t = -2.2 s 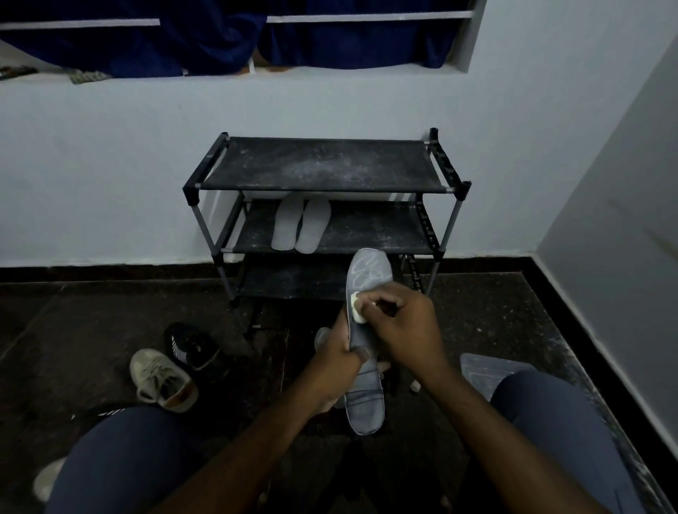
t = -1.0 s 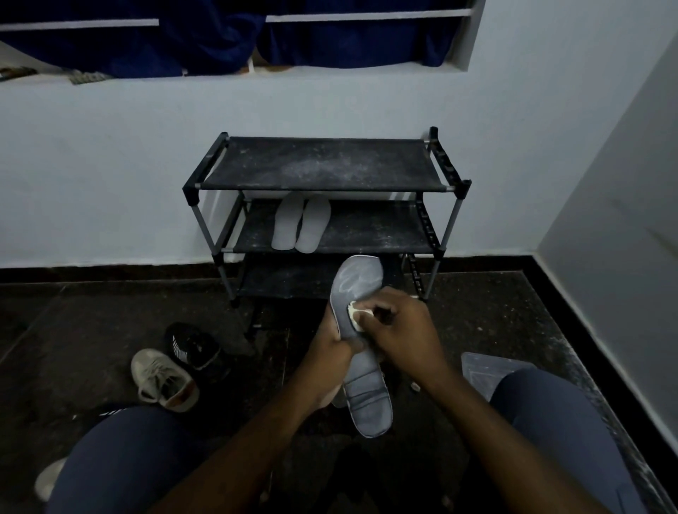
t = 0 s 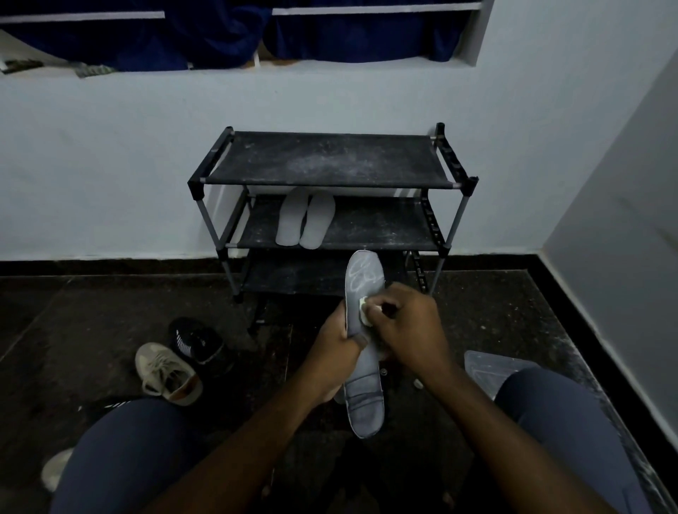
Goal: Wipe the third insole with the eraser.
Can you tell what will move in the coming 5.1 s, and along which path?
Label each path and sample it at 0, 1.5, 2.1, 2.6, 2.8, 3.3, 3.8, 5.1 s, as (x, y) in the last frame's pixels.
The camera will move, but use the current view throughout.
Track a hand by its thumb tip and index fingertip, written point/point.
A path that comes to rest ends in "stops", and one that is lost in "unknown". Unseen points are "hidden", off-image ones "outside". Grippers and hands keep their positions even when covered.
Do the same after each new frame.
small white eraser: (366, 311) (370, 310) (385, 296) (365, 305) (367, 308) (365, 298) (356, 316) (366, 311)
right hand: (373, 304)/(369, 306) (375, 304)/(371, 308) (389, 290)/(386, 293) (368, 302)/(363, 304) (372, 299)/(368, 300) (371, 298)/(365, 289) (363, 308)/(358, 304) (374, 304)/(365, 299)

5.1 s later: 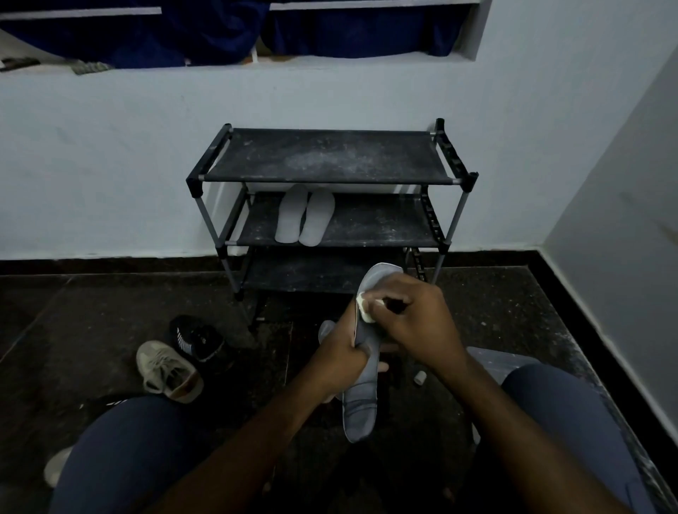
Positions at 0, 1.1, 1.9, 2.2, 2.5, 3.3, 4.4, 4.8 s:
small white eraser: (366, 307) (381, 291) (391, 285) (391, 287) (387, 292) (390, 284) (387, 276) (388, 275)
right hand: (373, 301)/(365, 296) (388, 288)/(383, 285) (393, 285)/(389, 284) (396, 287)/(394, 283) (393, 290)/(391, 287) (392, 284)/(390, 281) (396, 274)/(388, 266) (397, 274)/(389, 266)

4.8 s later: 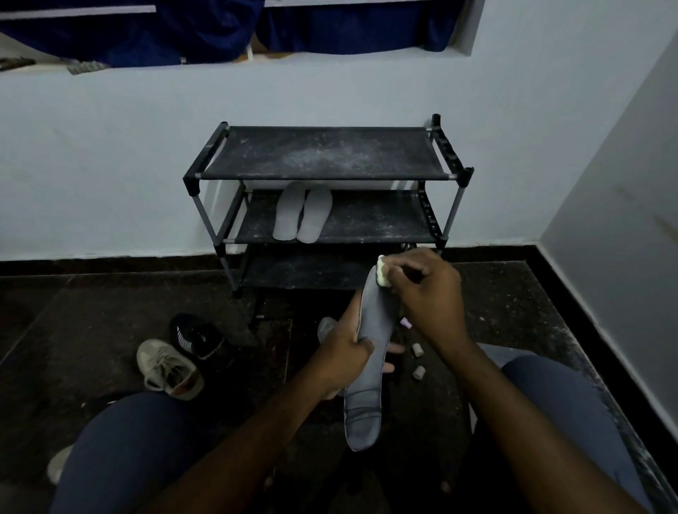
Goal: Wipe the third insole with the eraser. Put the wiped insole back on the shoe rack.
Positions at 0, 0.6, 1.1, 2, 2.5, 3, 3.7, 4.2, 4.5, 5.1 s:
gray insole with creased heel: (371, 355) (366, 354) (365, 354) (365, 352) (364, 343) (360, 341) (349, 327) (353, 299) (351, 269) (348, 225)
small white eraser: (383, 270) (359, 293) (357, 298) (364, 297) (386, 296) (386, 297) (362, 338) (363, 306) (358, 274) (353, 226)
left hand: (372, 342)/(370, 282) (373, 334)/(370, 281) (372, 332)/(369, 279) (365, 334)/(363, 279) (367, 331)/(362, 275) (363, 329)/(360, 276) (349, 317)/(349, 281) (338, 305)/(338, 296) (334, 271)/(332, 265) (333, 219)/(326, 217)
right hand: (393, 269)/(385, 261) (369, 290)/(360, 285) (368, 295)/(360, 287) (372, 297)/(366, 295) (392, 289)/(387, 289) (392, 292)/(387, 285) (376, 335)/(362, 334) (373, 309)/(362, 307) (366, 271)/(359, 271) (355, 226)/(357, 228)

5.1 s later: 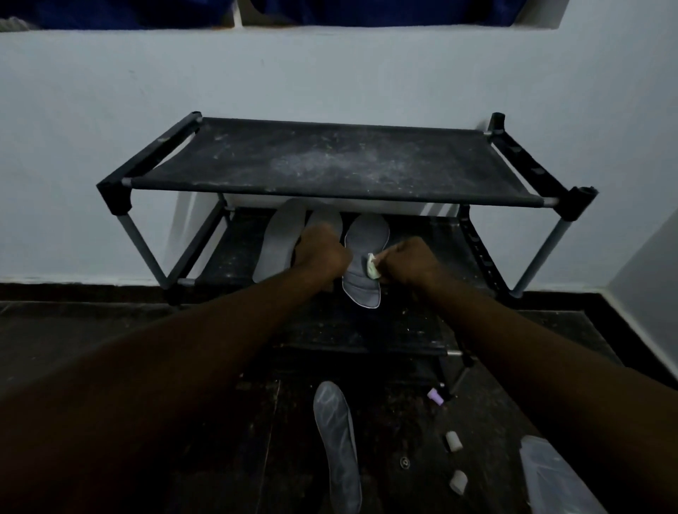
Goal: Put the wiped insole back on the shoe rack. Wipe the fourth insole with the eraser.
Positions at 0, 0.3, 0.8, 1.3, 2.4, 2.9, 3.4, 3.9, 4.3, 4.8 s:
gray insole with creased heel: (362, 261) (358, 253) (358, 249) (363, 242) stops
small white eraser: (372, 266) (365, 259) (368, 251) (379, 323) (354, 440) (348, 449) (348, 446) (375, 458) (388, 504) (401, 462)
gray insole with chalk scribbles: (339, 447) (339, 447) (339, 447) (339, 447) (339, 447) (343, 442) (342, 441) (353, 456) (355, 501) (329, 440)
left hand: (344, 256)/(334, 251) (345, 236)/(331, 224) (342, 238)/(332, 227) (343, 334)/(332, 327) (298, 404)/(313, 438) unknown
right hand: (376, 266)/(378, 269) (367, 252)/(376, 253) (374, 251)/(375, 251) (382, 324)/(380, 318) (356, 437)/(357, 437) (353, 445)/(352, 444) (354, 444)/(352, 444) (381, 457)/(371, 451) (395, 496)/(381, 486) (409, 481)/(380, 459)

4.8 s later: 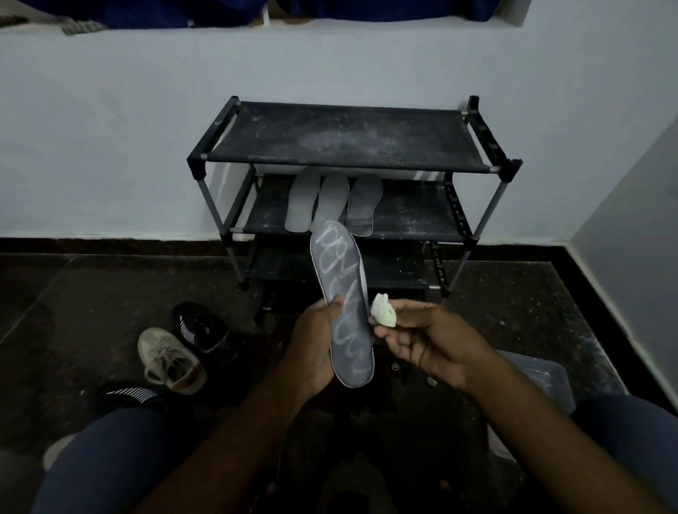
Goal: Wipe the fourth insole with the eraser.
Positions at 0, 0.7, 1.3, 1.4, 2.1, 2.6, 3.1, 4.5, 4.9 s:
small white eraser: (383, 311) (362, 345) (355, 345) (351, 356) (349, 351) (356, 355) (361, 335) (356, 344) (352, 347)
gray insole with chalk scribbles: (345, 303) (338, 284) (348, 275) (344, 275) (342, 272) (342, 271) (340, 267) (348, 272) (351, 274)
left hand: (344, 300)/(362, 298) (329, 278)/(376, 298) (334, 276)/(380, 296) (329, 274)/(376, 293) (330, 273)/(381, 294) (330, 272)/(379, 293) (326, 268)/(377, 290) (329, 273)/(376, 293) (335, 274)/(383, 295)
right hand: (387, 319)/(373, 310) (362, 344)/(356, 333) (360, 343)/(351, 336) (357, 352)/(348, 345) (355, 350)/(347, 345) (360, 346)/(356, 345) (366, 333)/(361, 327) (359, 338)/(352, 335) (356, 340)/(348, 337)

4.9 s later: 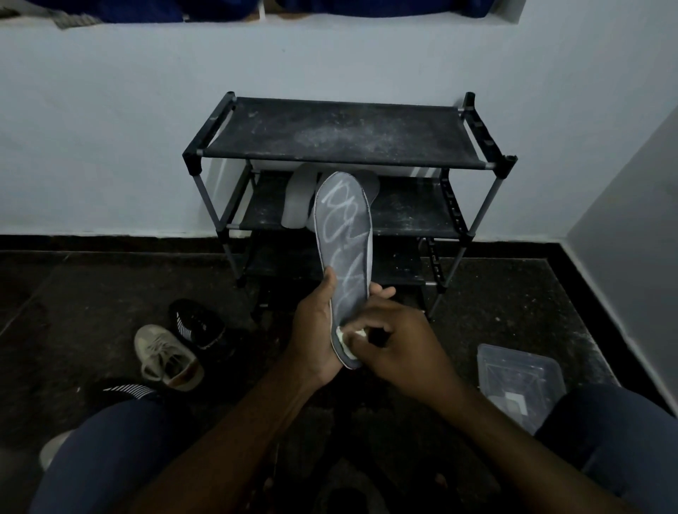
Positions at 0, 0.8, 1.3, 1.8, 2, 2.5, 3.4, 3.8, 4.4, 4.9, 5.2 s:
small white eraser: (347, 341) (350, 326) (345, 333) (348, 339) (347, 332) (352, 335) (365, 314) (362, 317) (371, 314) (364, 312) (363, 309)
gray insole with chalk scribbles: (346, 269) (355, 271) (357, 271) (350, 269) (355, 268) (350, 270) (360, 272) (359, 273) (358, 274) (363, 276) (364, 277)
left hand: (331, 270)/(378, 291) (339, 271)/(383, 288) (340, 272)/(389, 291) (333, 271)/(379, 285) (339, 272)/(383, 287) (336, 272)/(381, 288) (342, 276)/(384, 283) (343, 276)/(384, 283) (344, 276)/(386, 282) (344, 278)/(385, 285) (349, 281)/(389, 287)
right hand: (352, 334)/(344, 332) (355, 319)/(348, 315) (349, 331)/(340, 329) (353, 330)/(346, 330) (352, 327)/(347, 329) (359, 324)/(355, 330) (370, 308)/(366, 317) (370, 313)/(364, 321) (377, 311)/(371, 314) (366, 311)/(360, 309) (369, 305)/(364, 300)

